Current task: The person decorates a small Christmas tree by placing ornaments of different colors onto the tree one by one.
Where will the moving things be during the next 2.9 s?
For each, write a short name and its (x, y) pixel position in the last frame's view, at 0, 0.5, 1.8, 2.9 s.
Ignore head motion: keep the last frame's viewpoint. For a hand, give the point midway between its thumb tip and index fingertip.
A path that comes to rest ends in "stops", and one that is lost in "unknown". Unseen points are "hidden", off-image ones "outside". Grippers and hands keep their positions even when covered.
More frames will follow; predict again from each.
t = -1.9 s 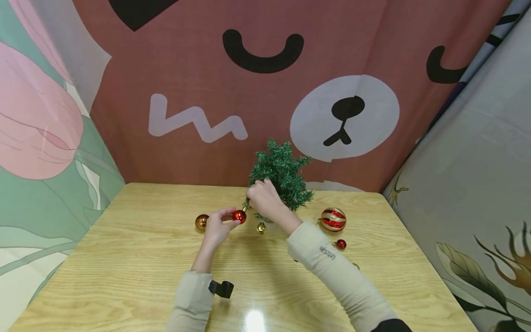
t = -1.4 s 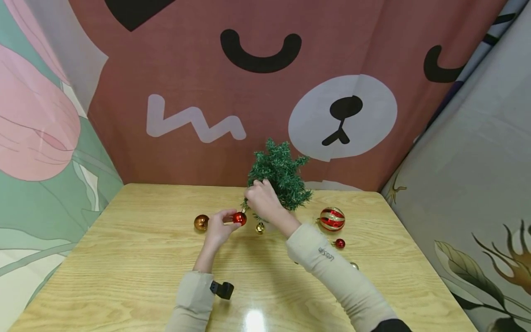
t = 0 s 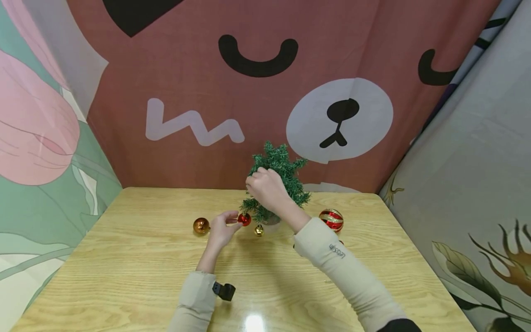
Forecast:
left hand: (242, 219) (240, 219) (223, 223) (217, 222)
right hand: (248, 184) (260, 166) (263, 157) (265, 160)

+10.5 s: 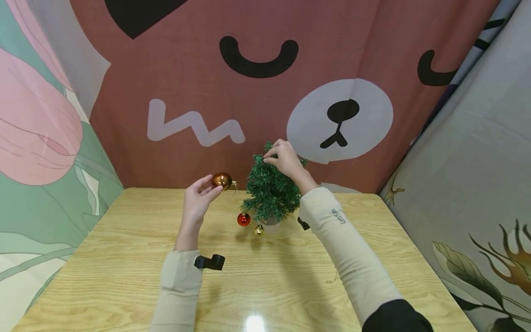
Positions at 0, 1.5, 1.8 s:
copper ball ornament: (222, 181) (233, 164) (237, 161)
left hand: (219, 182) (231, 164) (234, 161)

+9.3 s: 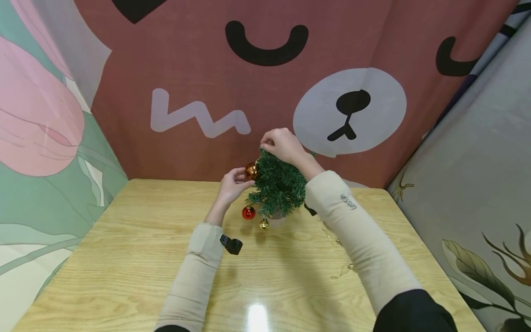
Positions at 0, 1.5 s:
right hand: (263, 147) (296, 147)

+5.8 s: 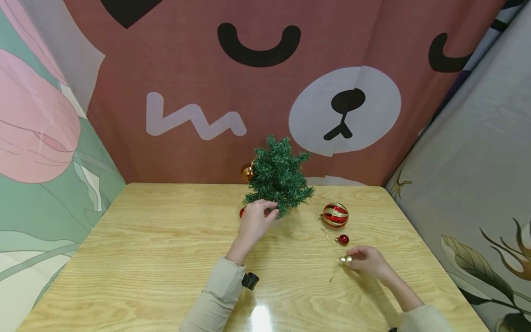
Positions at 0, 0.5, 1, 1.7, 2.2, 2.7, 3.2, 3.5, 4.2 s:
pale gold ball ornament: (348, 260) (328, 246) (315, 237) (299, 228) (294, 221) (293, 214) (292, 216) stops
left hand: (281, 208) (280, 206) (279, 205) (280, 206) (280, 206) (283, 206) (289, 211) (291, 215) (289, 219)
right hand: (350, 260) (330, 247) (316, 238) (300, 227) (295, 220) (294, 213) (294, 214) (295, 215) (298, 215)

